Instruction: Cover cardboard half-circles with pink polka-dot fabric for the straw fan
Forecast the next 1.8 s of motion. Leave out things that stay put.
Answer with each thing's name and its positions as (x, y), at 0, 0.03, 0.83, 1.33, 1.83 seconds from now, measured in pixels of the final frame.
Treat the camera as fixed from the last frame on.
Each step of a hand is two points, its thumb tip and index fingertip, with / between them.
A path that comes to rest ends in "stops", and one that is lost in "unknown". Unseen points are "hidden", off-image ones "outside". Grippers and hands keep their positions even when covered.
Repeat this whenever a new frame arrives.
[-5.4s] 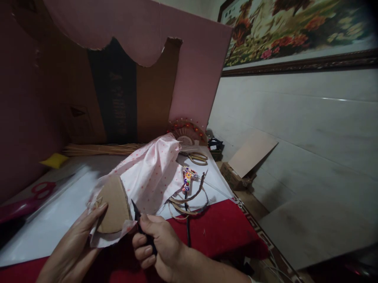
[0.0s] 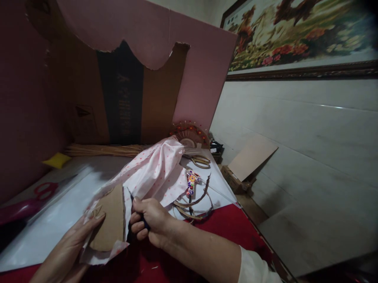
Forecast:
dark thread snips: (139, 211) (139, 211) (138, 213) (137, 211) (133, 206)

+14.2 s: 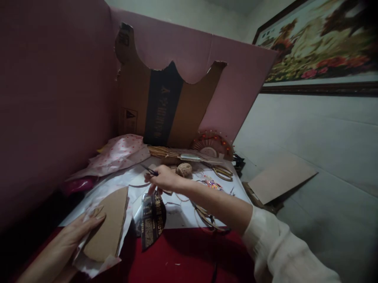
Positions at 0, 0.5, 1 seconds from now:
cardboard half-circle: (108, 226) (160, 197) (177, 203)
dark thread snips: (152, 172) (183, 195) (190, 193)
small pink polka-dot fabric piece: (97, 263) (163, 224) (169, 218)
left hand: (117, 218)/(111, 203) (164, 204)/(150, 186) (170, 184)/(166, 176)
right hand: (144, 178)/(146, 185) (165, 214)/(165, 200) (183, 211)/(184, 204)

